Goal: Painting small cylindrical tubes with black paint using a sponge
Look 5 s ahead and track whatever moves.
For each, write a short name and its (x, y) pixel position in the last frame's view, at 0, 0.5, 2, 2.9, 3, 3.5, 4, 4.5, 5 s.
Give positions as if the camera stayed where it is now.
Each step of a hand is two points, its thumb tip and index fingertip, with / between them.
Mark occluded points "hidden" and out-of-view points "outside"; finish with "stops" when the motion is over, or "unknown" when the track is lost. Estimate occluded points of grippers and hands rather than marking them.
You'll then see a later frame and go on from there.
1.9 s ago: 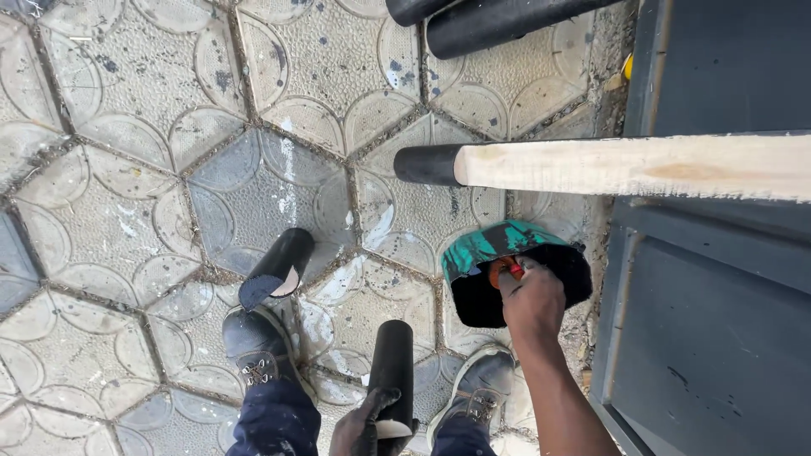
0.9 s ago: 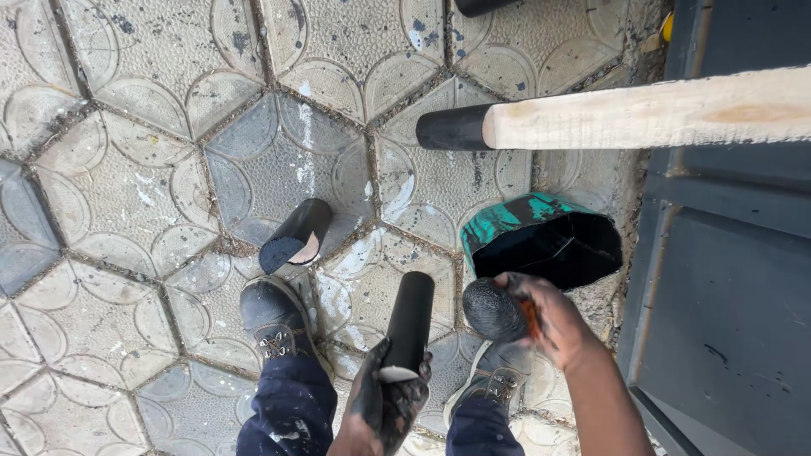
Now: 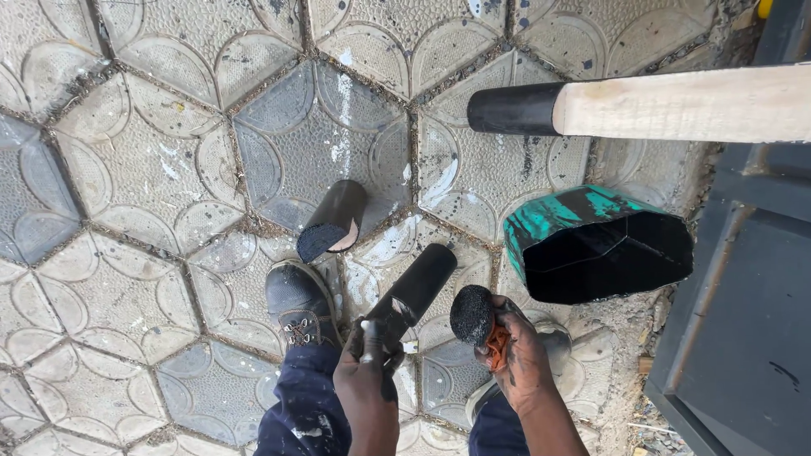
orange sponge with black paint: (479, 323) (473, 302) (411, 293) (412, 292) (407, 286) (402, 280) (402, 296) (406, 274) (495, 310)
short black notched cylinder: (413, 294) (406, 285) (408, 279) (405, 280) (403, 276) (398, 275) (399, 278) (389, 268) (413, 250)
left hand: (370, 328)/(369, 321) (380, 327)/(376, 322) (374, 341)/(381, 342) (361, 330)/(368, 335) (361, 331)/(361, 331) (366, 330)/(363, 322) (372, 336)/(368, 329) (361, 323)/(360, 319) (390, 302)/(373, 285)
right hand: (500, 310)/(498, 303) (486, 298)/(486, 294) (417, 310)/(410, 304) (416, 296)/(411, 282) (411, 288)/(406, 276) (401, 281)/(399, 278) (401, 296)/(399, 296) (410, 280)/(397, 269) (503, 311)/(510, 297)

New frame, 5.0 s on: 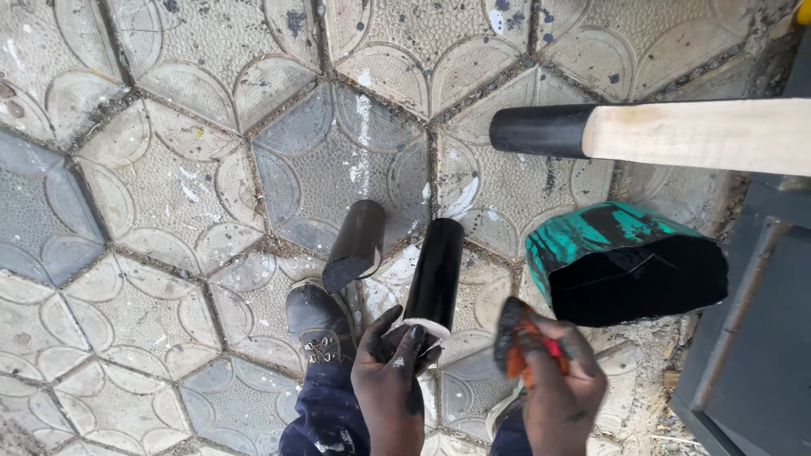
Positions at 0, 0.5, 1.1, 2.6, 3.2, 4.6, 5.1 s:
orange sponge with black paint: (521, 339) (593, 264) (573, 293) (563, 348) (480, 302) (443, 263) (429, 295)
short black notched cylinder: (435, 276) (460, 262) (458, 268) (441, 286) (427, 294) (415, 294) (416, 290)
left hand: (413, 331)/(394, 312) (450, 307)/(431, 304) (445, 306)/(444, 319) (426, 343)/(430, 351) (401, 357)/(399, 358) (391, 357)/(393, 361) (392, 353)/(395, 356)
right hand: (530, 341)/(537, 327) (596, 271)/(599, 267) (579, 291)/(575, 278) (585, 344)/(577, 334) (480, 304)/(477, 294) (452, 275)/(447, 268) (444, 299)/(434, 291)

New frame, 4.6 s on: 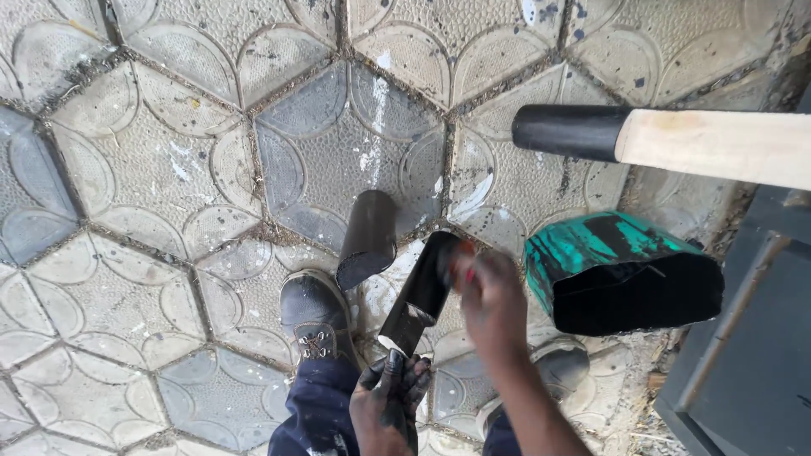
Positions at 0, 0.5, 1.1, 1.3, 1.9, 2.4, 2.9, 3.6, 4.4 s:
orange sponge with black paint: (457, 263) (447, 297) (483, 236) (444, 334) (527, 290) (511, 243) (541, 296) (502, 352) (573, 385)
short black notched cylinder: (421, 293) (423, 289) (424, 289) (432, 271) (447, 282) (457, 304) (477, 309) (468, 323) (475, 323)
left hand: (394, 357)/(395, 361) (396, 353)/(398, 356) (400, 354)/(403, 355) (409, 347)/(415, 352) (427, 335)/(424, 341) (440, 341)/(430, 324) (468, 356)/(469, 344) (468, 381)/(467, 360) (484, 371)/(480, 361)
right hand: (467, 277)/(461, 269) (463, 302)/(452, 293) (486, 243)/(473, 242) (447, 299)/(430, 299) (538, 275)/(528, 267) (524, 233)/(521, 225) (559, 284)/(545, 264) (508, 353)/(499, 339) (569, 378)/(568, 363)

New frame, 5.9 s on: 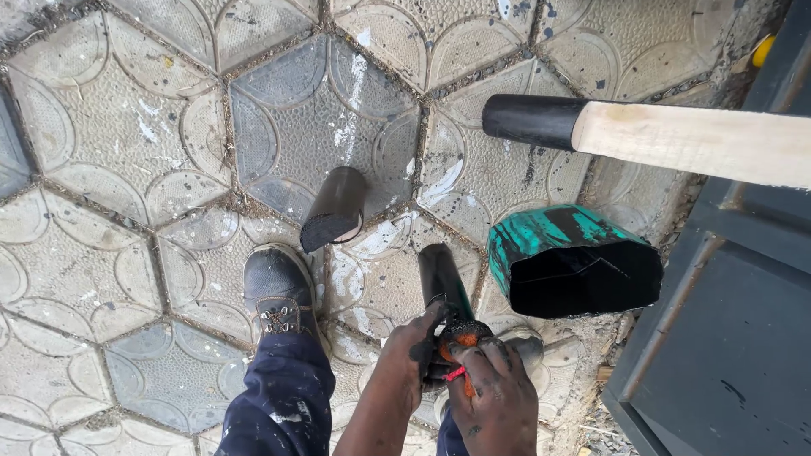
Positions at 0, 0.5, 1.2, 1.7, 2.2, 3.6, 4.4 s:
orange sponge with black paint: (464, 345) (469, 364) (506, 363) (490, 348) (523, 373) (466, 322) (474, 377)
short black notched cylinder: (444, 289) (448, 293) (448, 295) (448, 293) (454, 303) (428, 289) (426, 283)
left hand: (440, 301)/(450, 329) (440, 299)/(451, 326) (433, 302)/(454, 326) (435, 304)/(454, 343) (444, 338)/(440, 362) (420, 335)/(414, 362) (418, 331)/(409, 338)
right hand: (457, 373)/(457, 354) (459, 378)/(465, 372) (499, 361)/(505, 350) (487, 362)/(490, 347) (532, 364)/(525, 342) (470, 318)/(461, 316) (479, 374)/(480, 361)

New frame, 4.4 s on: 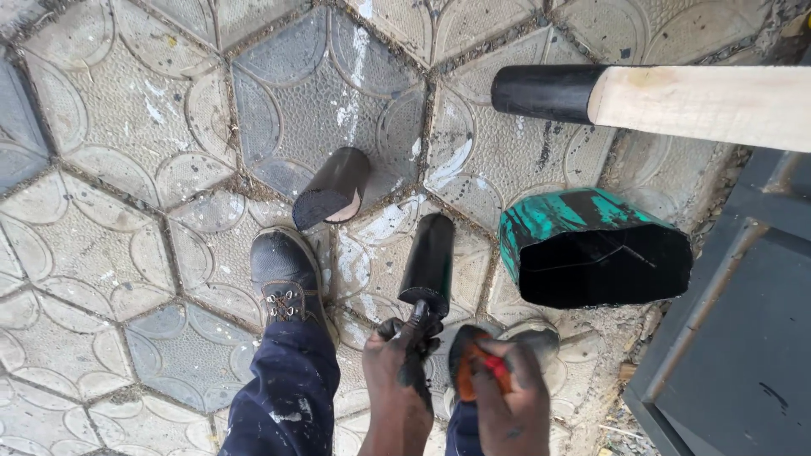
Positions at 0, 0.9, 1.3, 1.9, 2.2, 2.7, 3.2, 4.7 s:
orange sponge with black paint: (475, 362) (503, 335) (589, 308) outside (801, 319) (731, 284) (680, 247) outside
short black notched cylinder: (428, 263) (434, 239) stops
green cut-open paint container: (594, 248) (594, 248) (594, 248) (594, 248) (594, 248) (579, 241) (610, 228) (582, 197)
left hand: (420, 314)/(411, 320) (435, 291)/(440, 304) (516, 298)/(525, 308) outside (562, 158)/(506, 256) (506, 258)/(503, 262) (551, 214)/(534, 207) outside
right hand: (481, 359)/(482, 346) (513, 330)/(517, 311) (621, 301)/(619, 282) outside outside (724, 286)/(722, 282) (694, 256)/(692, 260) outside

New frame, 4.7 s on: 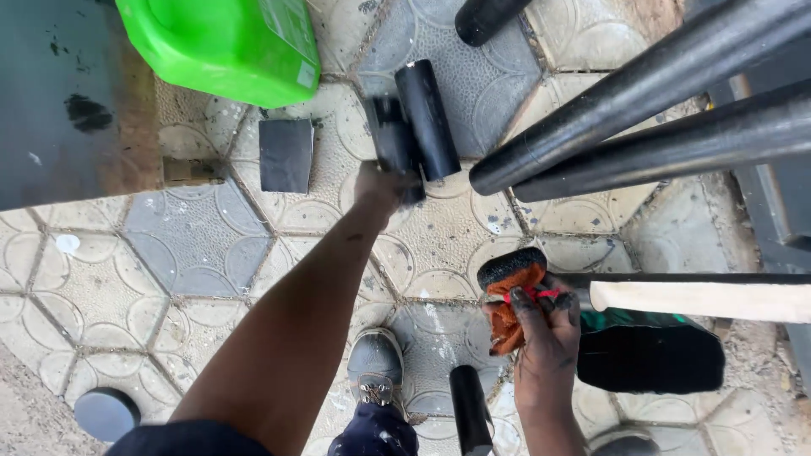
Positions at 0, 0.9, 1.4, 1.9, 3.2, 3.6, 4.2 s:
orange sponge with black paint: (511, 294) (620, 447) (642, 349) (631, 357) outside outside outside
short black notched cylinder: (397, 148) outside (574, 429) (551, 411) hidden outside outside
left hand: (413, 180)/(396, 181) outside/(504, 411) (557, 437)/(565, 431) (544, 435)/(535, 410) unknown
right hand: (523, 298)/(528, 284) (648, 449)/(627, 416) (643, 353)/(651, 338) (645, 351)/(638, 353) outside outside outside

